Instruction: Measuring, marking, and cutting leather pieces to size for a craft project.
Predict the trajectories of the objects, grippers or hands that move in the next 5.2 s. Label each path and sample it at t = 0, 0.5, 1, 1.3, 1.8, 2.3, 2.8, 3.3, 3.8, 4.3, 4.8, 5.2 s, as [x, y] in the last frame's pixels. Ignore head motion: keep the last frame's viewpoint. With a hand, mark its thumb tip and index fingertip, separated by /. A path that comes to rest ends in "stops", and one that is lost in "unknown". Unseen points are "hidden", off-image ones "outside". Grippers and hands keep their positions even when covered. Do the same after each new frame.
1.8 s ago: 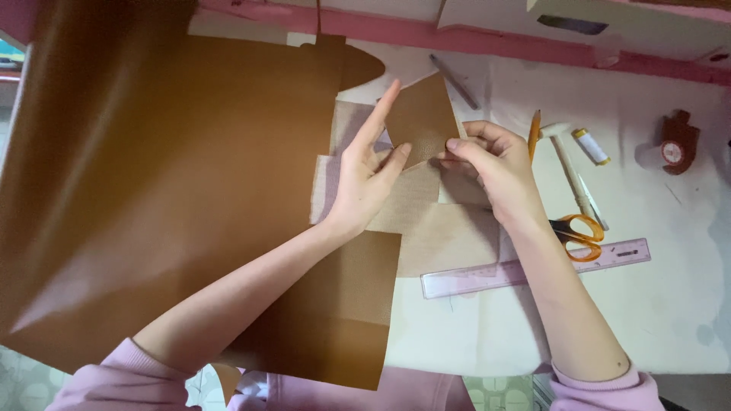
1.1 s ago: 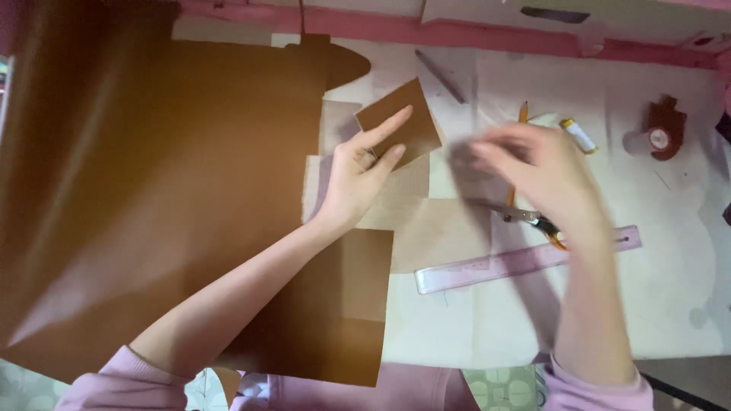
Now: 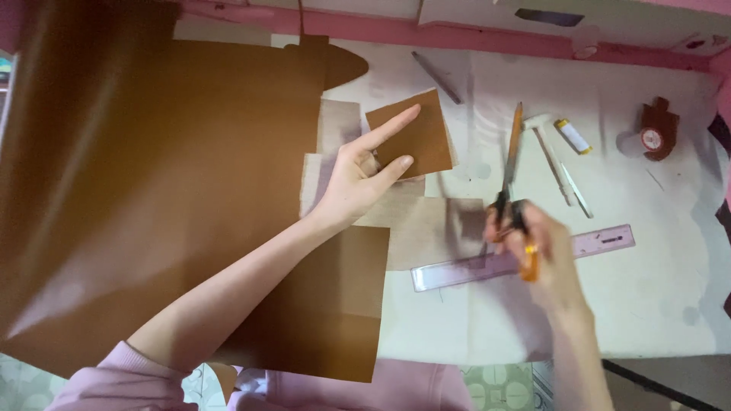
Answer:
stack of brown leather squares: [412, 135] [410, 136] [412, 138] [410, 137] [425, 159] [429, 164] [431, 164] [435, 171] [435, 174] [440, 171] stops
orange-handled scissors: [508, 203] [458, 207] [459, 207] [462, 208] [469, 209] [471, 208] [529, 176] [514, 165] stops
left hand: [404, 155]/[409, 107] [404, 161]/[403, 106] [406, 163]/[409, 109] [406, 165]/[411, 111] [416, 174]/[423, 122] [421, 184]/[432, 134] [424, 188]/[437, 138] [432, 192]/[445, 139] [426, 192]/[436, 139] [423, 196]/[437, 135] [417, 204]/[439, 134] [418, 198]/[447, 140]
right hand: [500, 230]/[495, 237] [454, 231]/[447, 239] [456, 232]/[450, 239] [453, 235]/[464, 245] [456, 236]/[466, 244] [458, 231]/[471, 244] [481, 204]/[500, 202] [461, 197]/[484, 191] [463, 198]/[487, 192] [471, 188]/[489, 189] [467, 193]/[488, 189] [468, 196]/[488, 190]

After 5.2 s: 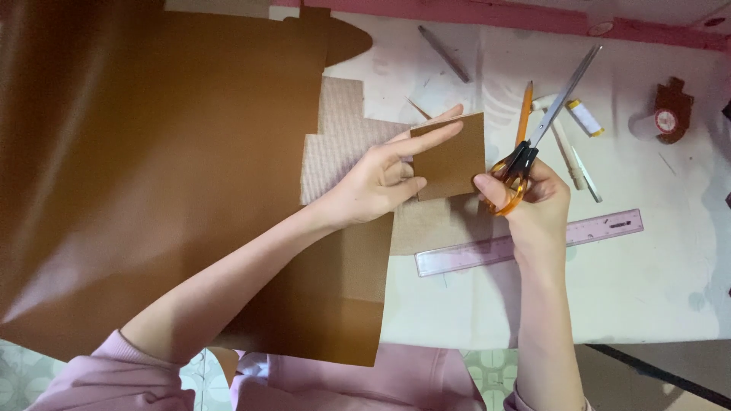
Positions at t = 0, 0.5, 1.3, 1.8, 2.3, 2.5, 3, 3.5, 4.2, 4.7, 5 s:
stack of brown leather squares: [449, 156] [449, 156] [443, 159] [439, 160] [438, 160] [439, 161] [432, 150] [433, 152] [430, 147] [446, 192] [440, 151]
orange-handled scissors: [529, 147] [528, 148] [526, 151] [522, 153] [527, 155] [528, 155] [536, 152] [528, 157] [546, 150] [544, 135] [547, 99]
left hand: [424, 182]/[456, 119] [423, 184]/[456, 116] [434, 175]/[452, 129] [433, 174]/[452, 139] [436, 177]/[452, 141] [439, 177]/[453, 140] [438, 169]/[444, 127] [434, 160]/[443, 125] [441, 174]/[449, 136] [447, 200]/[469, 174] [430, 158]/[427, 141]
right hand: [475, 179]/[495, 174] [473, 181]/[494, 175] [472, 184]/[494, 178] [468, 184]/[492, 178] [473, 183]/[494, 177] [472, 184]/[494, 179] [484, 181]/[497, 182] [468, 188]/[489, 180] [492, 171]/[507, 178] [480, 171]/[507, 164] [476, 144]/[505, 134]

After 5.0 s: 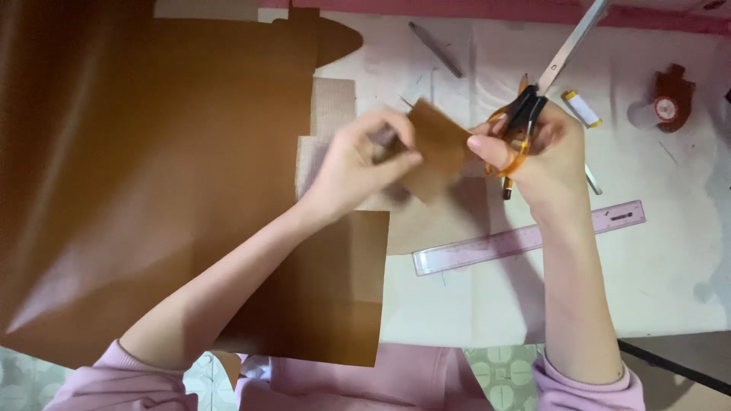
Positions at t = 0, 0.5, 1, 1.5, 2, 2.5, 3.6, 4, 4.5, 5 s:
stack of brown leather squares: [429, 150] [403, 117] [368, 80] [362, 77] [367, 82] [360, 76] [377, 95] [389, 104] stops
orange-handled scissors: [536, 94] [511, 113] [453, 134] [431, 146] [433, 148] [430, 144] [433, 139] [441, 135] [444, 141] [451, 132]
left hand: [420, 157]/[416, 140] [418, 139]/[419, 130] [381, 106]/[383, 102] [376, 106]/[380, 104] [380, 109]/[381, 105] [375, 103]/[377, 102] [390, 116]/[392, 110] [401, 122]/[406, 120] [403, 125]/[408, 120] [405, 129]/[410, 125]
right hand: [466, 141]/[495, 130] [440, 133]/[469, 134] [434, 154]/[437, 171] [422, 170]/[425, 191] [419, 171]/[429, 191] [421, 168]/[436, 187] [424, 161]/[441, 182] [429, 150]/[432, 180] [432, 158]/[437, 178] [438, 153]/[448, 170]

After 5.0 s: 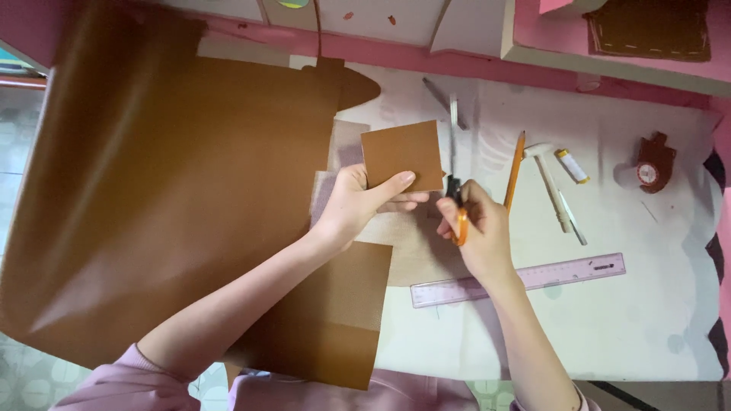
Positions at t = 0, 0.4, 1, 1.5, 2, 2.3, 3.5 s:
stack of brown leather squares: [402, 158] [430, 208] [430, 207] [448, 185] [448, 185] [449, 185] [437, 199]
orange-handled scissors: [453, 180] [532, 175] [530, 173] [547, 169] [547, 167] [548, 166] [516, 159]
left hand: [413, 176]/[417, 171] [430, 228]/[430, 224] [416, 184]/[434, 175] [424, 191]/[431, 167] [420, 188]/[430, 166] [421, 186]/[431, 165] [407, 209]/[438, 177]
right hand: [441, 198]/[448, 213] [458, 193]/[488, 189] [456, 194]/[485, 191] [478, 174]/[506, 177] [478, 173]/[506, 177] [479, 174]/[508, 177] [477, 186]/[498, 183]

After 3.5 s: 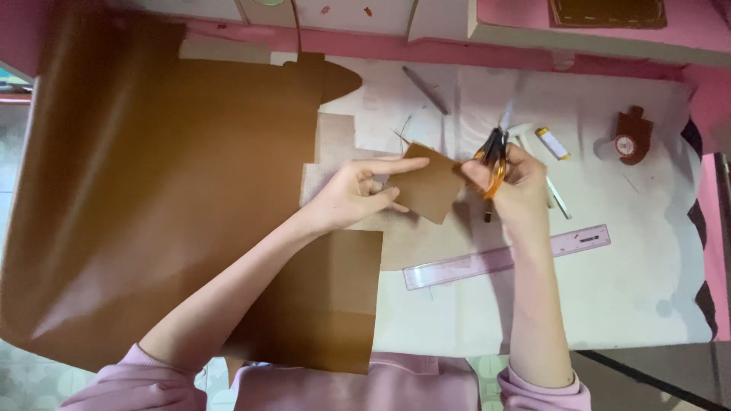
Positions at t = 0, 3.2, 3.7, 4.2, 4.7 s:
stack of brown leather squares: [424, 183] [307, 215] [305, 217] [304, 216] [233, 367]
orange-handled scissors: [498, 139] [547, 204] stops
large brown leather sheet: [174, 194] [129, 161] [125, 182] [120, 207] [115, 235]
left hand: [395, 193]/[422, 161] [139, 217]/[26, 140] unknown
right hand: [462, 169]/[482, 164] [314, 207]/[316, 201] [310, 211]/[313, 204] [314, 210]/[317, 199] [240, 362]/[228, 333]

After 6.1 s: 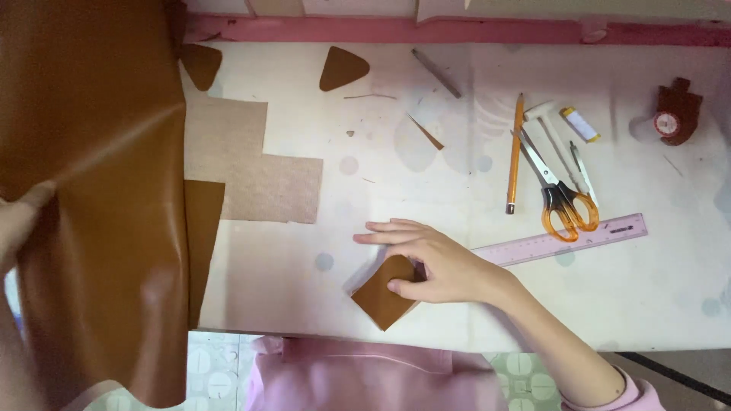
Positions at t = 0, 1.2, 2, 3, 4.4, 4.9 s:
stack of brown leather squares: [385, 292] [409, 265] [521, 182] [519, 185] [501, 185] [471, 151]
large brown leather sheet: [103, 194] [134, 165] stops
brown leather triangle: [342, 69] [342, 69] [342, 69] [421, 170] [385, 96] [385, 96]
wedge-shaped leather scrap: [429, 136] [429, 136] [429, 136] [429, 136] [419, 165] [432, 216]
thin leather sliver: [370, 96] [370, 96] [370, 96] [370, 96] [370, 96] [428, 214]
left hand: [55, 178]/[36, 165] [381, 172]/[368, 116] [433, 241]/[454, 207] [399, 204]/[417, 169] [409, 178]/[413, 158] [403, 212]/[410, 220]
right hand: [391, 286]/[389, 279] [409, 259]/[407, 253] [542, 179]/[536, 162] [533, 182]/[529, 168] [522, 191]/[521, 179] [678, 166]/[680, 159]

